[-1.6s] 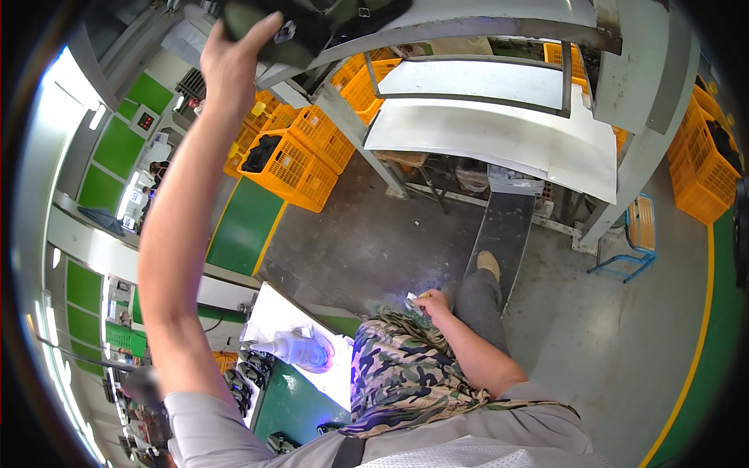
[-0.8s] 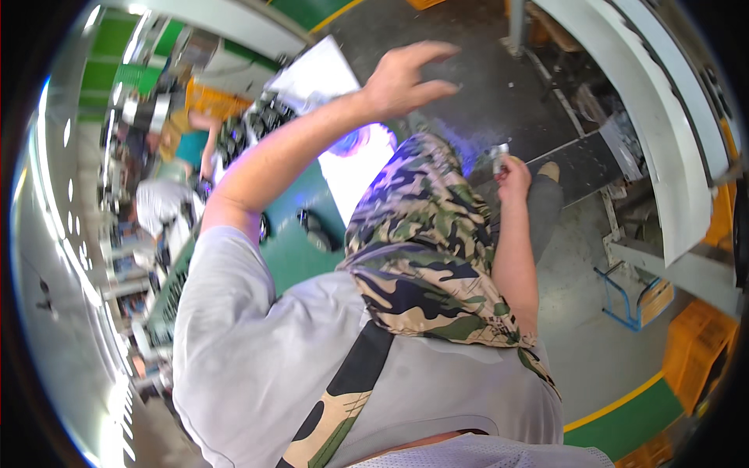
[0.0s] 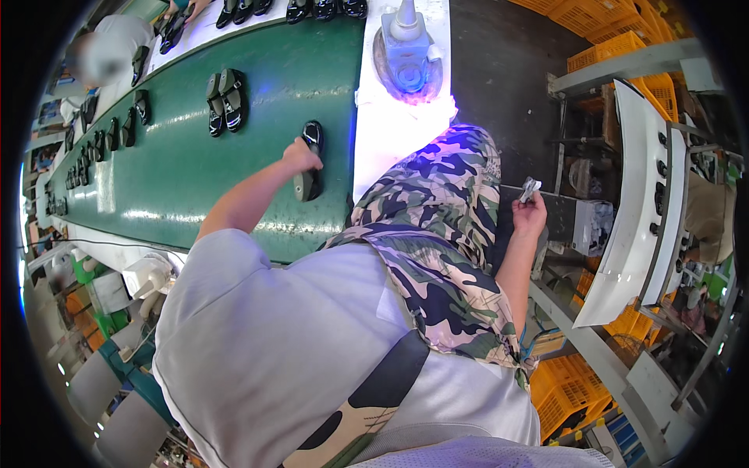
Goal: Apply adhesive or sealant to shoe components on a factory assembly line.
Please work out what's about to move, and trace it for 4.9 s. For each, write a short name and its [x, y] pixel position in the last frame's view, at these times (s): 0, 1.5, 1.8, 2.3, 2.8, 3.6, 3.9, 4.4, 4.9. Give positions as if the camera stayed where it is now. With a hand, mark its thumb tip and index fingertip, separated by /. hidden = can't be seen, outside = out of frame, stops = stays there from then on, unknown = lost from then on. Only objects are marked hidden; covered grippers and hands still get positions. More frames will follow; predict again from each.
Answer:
small brush with white cloth: [529, 191] [520, 91] [512, 91] [519, 115] [546, 110] [528, 109] [513, 128] [489, 152] [491, 170]
glossy black shoe: [309, 161] [457, 120] [463, 142] [481, 138] [490, 126] [467, 148] [467, 148] [479, 134] [474, 130]
left hand: [322, 164]/[300, 149] [452, 109]/[467, 72] [451, 110]/[464, 83] [454, 122]/[475, 91] [443, 145]/[455, 113] [431, 164]/[454, 142] [438, 161]/[460, 142] [451, 123]/[467, 117] [447, 114]/[462, 106]
right hand: [537, 191]/[535, 191] [525, 94]/[533, 96] [511, 92]/[520, 93] [519, 117]/[528, 118] [544, 112]/[551, 114] [525, 115]/[539, 119] [515, 130]/[527, 136] [489, 157]/[504, 160] [494, 177]/[508, 179]

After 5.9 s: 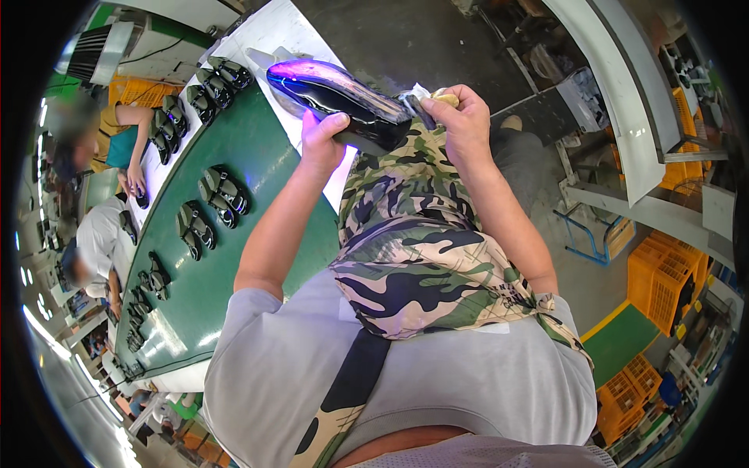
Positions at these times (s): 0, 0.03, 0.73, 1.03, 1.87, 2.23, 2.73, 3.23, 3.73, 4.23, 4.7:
small brush with white cloth: [426, 103] [427, 103] [432, 103] [418, 82] [472, 116] [470, 111] [475, 104] [485, 108] [491, 116] [444, 71] [337, 85]
glossy black shoe: [233, 191] [233, 191] [233, 191] [233, 191] [233, 191] [233, 191] [233, 191] [233, 191] [233, 191] [236, 179] [241, 165]
left hand: [341, 117]/[344, 85] [344, 118]/[345, 85] [371, 125]/[351, 89] [395, 123]/[380, 89] unknown
right hand: [426, 102]/[436, 101] [427, 103]/[438, 102] [431, 99]/[440, 101] [414, 84]/[426, 83] [476, 109]/[480, 114] [472, 106]/[477, 112] [478, 102]/[483, 107] [491, 106]/[492, 110] [498, 111]/[494, 113] [449, 69]/[452, 65] [338, 86]/[338, 80]

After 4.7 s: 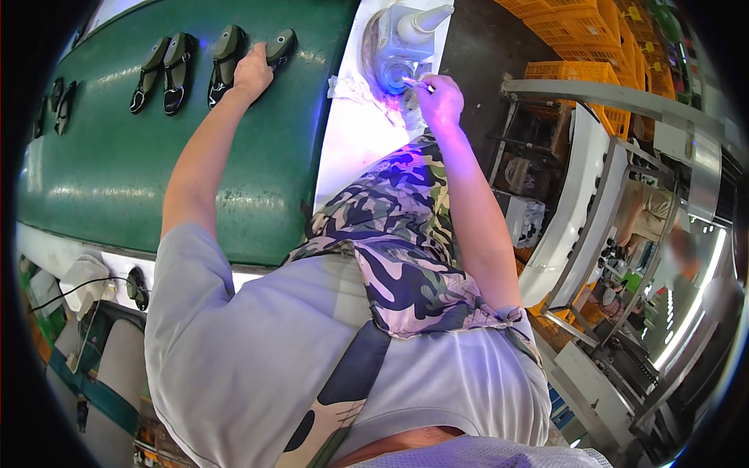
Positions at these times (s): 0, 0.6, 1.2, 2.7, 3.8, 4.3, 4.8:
small brush with white cloth: [419, 84] [401, 81] [406, 89] [456, 93] [503, 105] [487, 130] [506, 189]
glossy black shoe: [272, 61] [256, 173] [250, 179] [463, 205] [453, 160] [490, 185] [513, 180]
left hand: [267, 65]/[262, 44] [272, 191]/[265, 157] [248, 190]/[242, 177] [403, 122]/[433, 103] [391, 156]/[406, 118] [436, 156]/[444, 139] [480, 139]/[478, 133]
right hand: [419, 86]/[424, 83] [406, 82]/[406, 80] [410, 88]/[417, 90] [458, 98]/[468, 95] [500, 108]/[508, 111] [486, 135]/[495, 140] [502, 195]/[512, 199]

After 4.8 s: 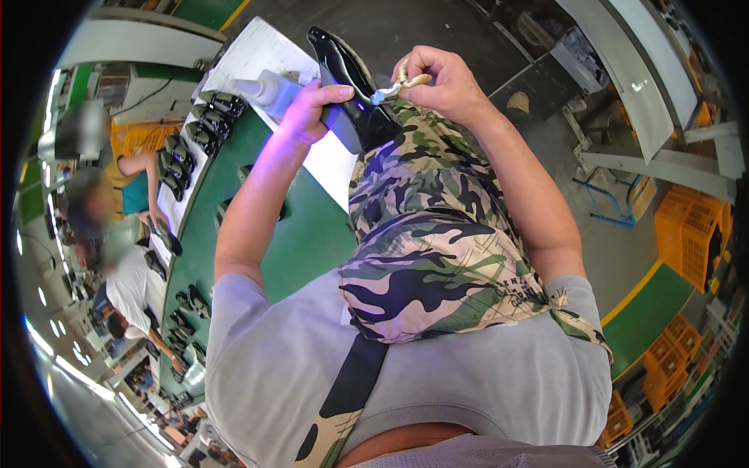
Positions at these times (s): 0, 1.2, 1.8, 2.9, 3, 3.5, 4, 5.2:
small brush with white cloth: [399, 88] [495, 64] [491, 77] [498, 66] [493, 65] [459, 60] [458, 60] [362, 83]
glossy black shoe: [351, 94] [416, 1] hidden hidden hidden hidden hidden hidden
glossy black shoe: hidden hidden hidden [266, 184] [267, 184] [296, 237] [291, 225] [327, 139]
left hand: [347, 88]/[354, 81] [431, 20]/outside unknown
right hand: [406, 94]/[419, 85] [500, 66]/[504, 68] [493, 77]/[498, 80] [504, 60]/[500, 61] [499, 59]/[495, 60] [465, 55]/[462, 55] [462, 54]/[464, 54] [363, 83]/[370, 72]

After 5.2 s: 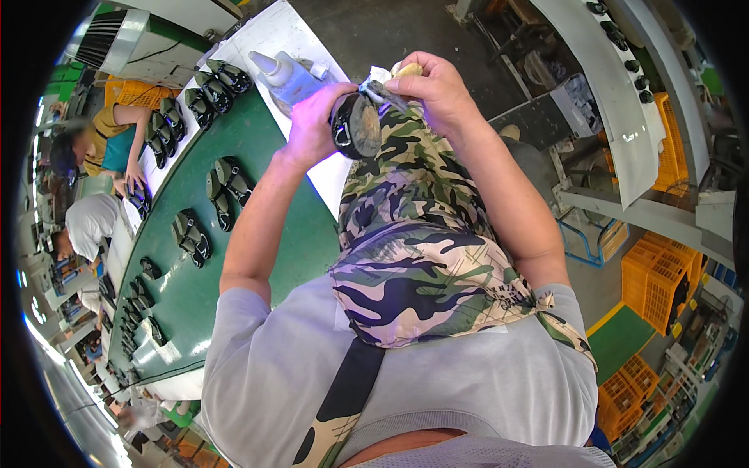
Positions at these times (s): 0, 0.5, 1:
small brush with white cloth: [389, 83] [396, 55] [390, 99]
left hand: [361, 120]/[358, 89] [367, 160]/[365, 117] [359, 132]/[370, 111]
right hand: [390, 84]/[398, 75] [395, 61]/[408, 54] [394, 103]/[405, 96]

